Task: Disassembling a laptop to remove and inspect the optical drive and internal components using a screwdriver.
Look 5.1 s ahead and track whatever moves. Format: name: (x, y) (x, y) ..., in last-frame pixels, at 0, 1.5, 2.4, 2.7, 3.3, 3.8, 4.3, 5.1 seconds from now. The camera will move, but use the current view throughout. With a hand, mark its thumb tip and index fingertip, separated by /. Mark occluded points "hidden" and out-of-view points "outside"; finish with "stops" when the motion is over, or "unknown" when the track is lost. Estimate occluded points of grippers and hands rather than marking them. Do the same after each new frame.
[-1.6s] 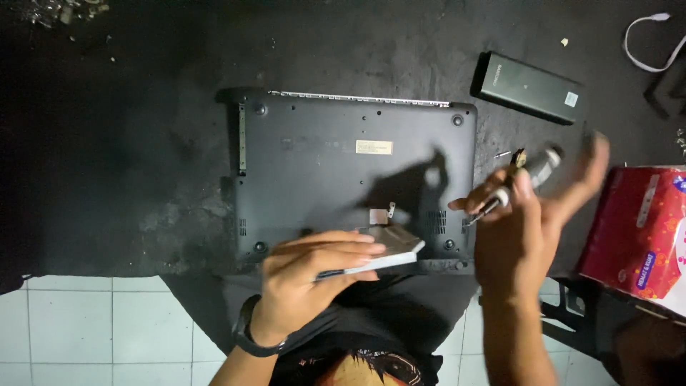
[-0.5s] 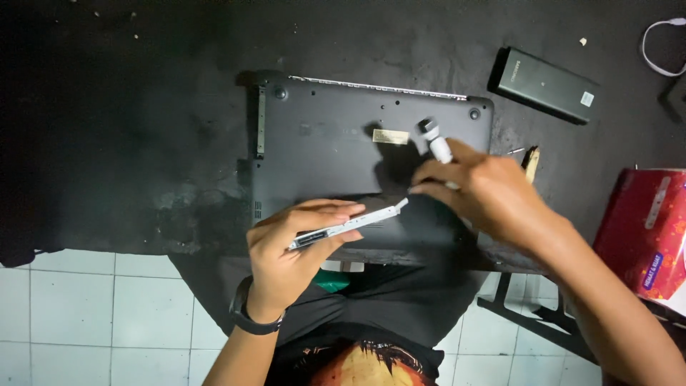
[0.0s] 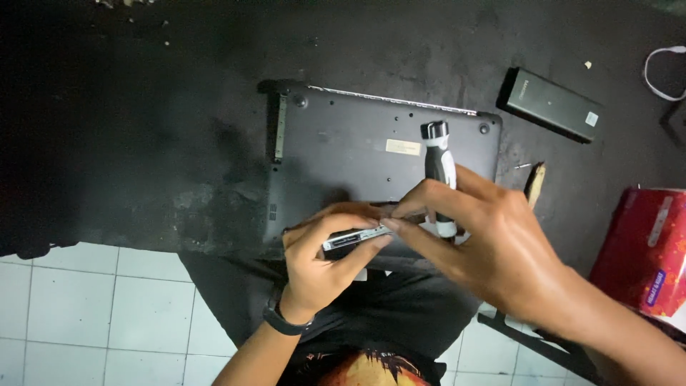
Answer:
silver optical drive: (362, 234) (363, 230) (366, 234) (370, 236) (368, 241) (382, 241) stops
black and white screwdriver: (441, 180) (439, 180) (432, 201) (434, 212) (425, 224) (454, 216) (449, 222) (448, 220)
small metal bracket: (382, 226) (380, 235) (379, 238) (379, 240) (378, 242) (390, 247) stops
left hand: (389, 239)/(373, 224) (383, 233)/(364, 215) (387, 238)/(372, 222) (387, 242)/(379, 225) (386, 244)/(377, 226) (389, 250)/(379, 240) stops
right hand: (393, 228)/(402, 218) (393, 219)/(380, 212) (455, 201)/(394, 204) (463, 220)/(401, 215) (473, 245)/(404, 232) (475, 231)/(412, 226) (419, 253)/(403, 240) (426, 245)/(401, 231)

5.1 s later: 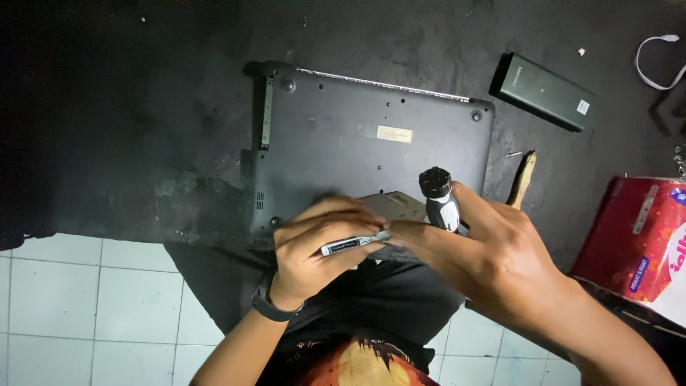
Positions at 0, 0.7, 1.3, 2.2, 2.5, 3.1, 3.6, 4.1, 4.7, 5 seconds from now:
silver optical drive: (375, 227) (376, 219) (367, 224) (360, 230) (357, 227) (354, 226) (358, 232) (359, 230) (367, 230) (381, 222)
black and white screwdriver: (442, 208) (529, 172) (480, 216) (456, 266) (455, 257) (440, 248) (451, 256) (450, 252) (486, 235) (564, 99)
small metal bracket: (379, 236) (372, 227) (380, 226) (380, 225) (376, 223) (378, 219) (381, 226) (383, 225) (388, 224) (380, 229)
left hand: (382, 243)/(373, 227) (379, 229)/(370, 216) (381, 233)/(373, 221) (376, 228)/(373, 216) (375, 229)/(371, 216) (374, 225)/(374, 215) (378, 233)/(376, 222) (380, 231)/(377, 220) stops
right hand: (418, 233)/(394, 219) (525, 225)/(464, 165) (434, 226)/(432, 203) (393, 255)/(521, 299) (392, 257)/(533, 282) (421, 234)/(484, 282) (407, 253)/(516, 278) (416, 246)/(507, 277) (451, 227)/(489, 232) (520, 87)/(661, 85)

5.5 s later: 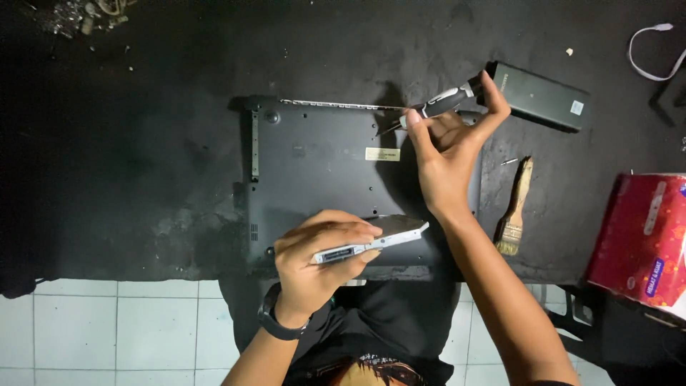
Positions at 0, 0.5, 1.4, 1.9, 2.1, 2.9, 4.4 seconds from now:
silver optical drive: (373, 238) (364, 213) (371, 195) (369, 192) (367, 193) (364, 195) (391, 229)
black and white screwdriver: (437, 105) (461, 106) (429, 138) (428, 137) (431, 139) (428, 144) (512, 217)
small metal bracket: (370, 246) (352, 163) (351, 144) (350, 144) (349, 145) (348, 145) (393, 226)
left hand: (376, 249)/(370, 236) (345, 188)/(336, 169) (373, 178)/(364, 172) (368, 178)/(364, 170) (368, 178)/(364, 170) (369, 180)/(362, 180) (394, 240)/(383, 220)
right hand: (411, 110)/(476, 80) (442, 110)/(522, 83) (396, 152)/(481, 93) (401, 151)/(481, 93) (401, 153)/(485, 93) (400, 156)/(483, 98) (469, 218)/(623, 218)

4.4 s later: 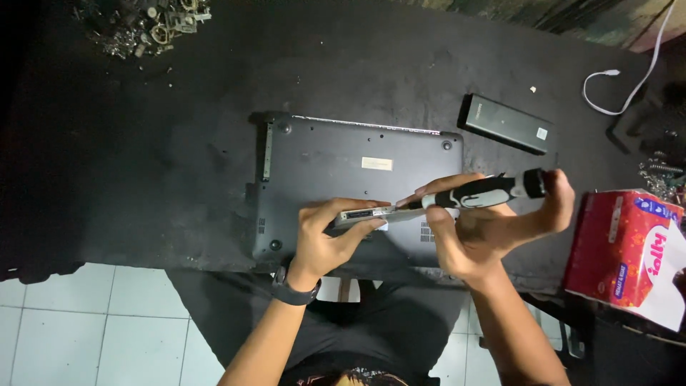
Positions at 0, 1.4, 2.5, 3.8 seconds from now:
silver optical drive: (381, 213) (368, 232) (373, 228) (378, 222)
black and white screwdriver: (474, 194) (441, 246) (457, 237) (447, 236)
small metal bracket: (382, 211) (388, 229) stops
left hand: (382, 224)/(374, 205) (386, 233)/(382, 225) (382, 222)/(382, 222) (387, 220)/(387, 214)
right hand: (442, 200)/(550, 186) (401, 242)/(483, 228) (412, 236)/(492, 246) (465, 244)/(437, 226)

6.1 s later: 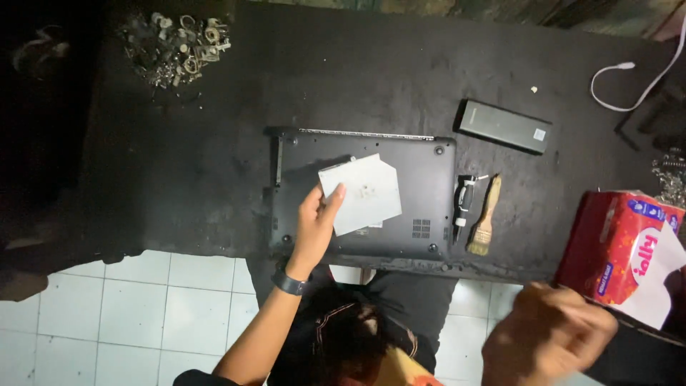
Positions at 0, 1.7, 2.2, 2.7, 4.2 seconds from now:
silver optical drive: (361, 193) (360, 77) stops
small metal bracket: (353, 159) (326, 62) stops
left hand: (339, 191)/(345, 175) (367, 289)/(410, 264) unknown
right hand: (559, 308)/(560, 316) (410, 291)/(411, 295) (408, 288)/(409, 293) (409, 290)/(409, 294) (476, 192)/(499, 157)

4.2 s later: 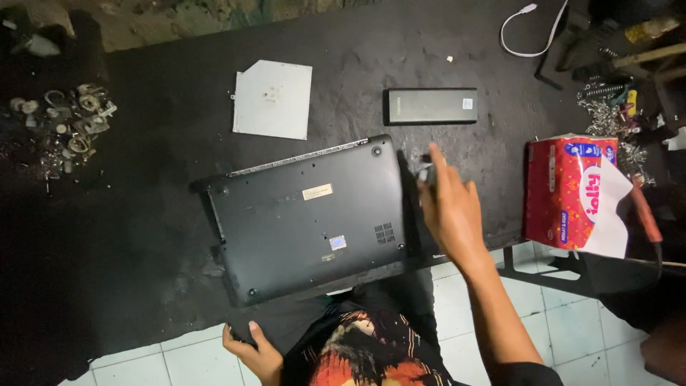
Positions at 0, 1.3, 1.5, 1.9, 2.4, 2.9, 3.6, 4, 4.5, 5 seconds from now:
black and white screwdriver: (426, 180) (396, 134) (395, 133) (395, 135) (382, 138) (324, 151) (312, 166) (313, 164) (292, 165) (247, 167)
right hand: (424, 188)/(434, 148) (388, 146)/(409, 122) (390, 143)/(414, 118) (385, 148)/(410, 126) (360, 152)/(401, 135) (317, 163)/(333, 141) (302, 176)/(309, 160) (310, 170)/(313, 156) (281, 181)/(300, 153) (244, 182)/(239, 153)

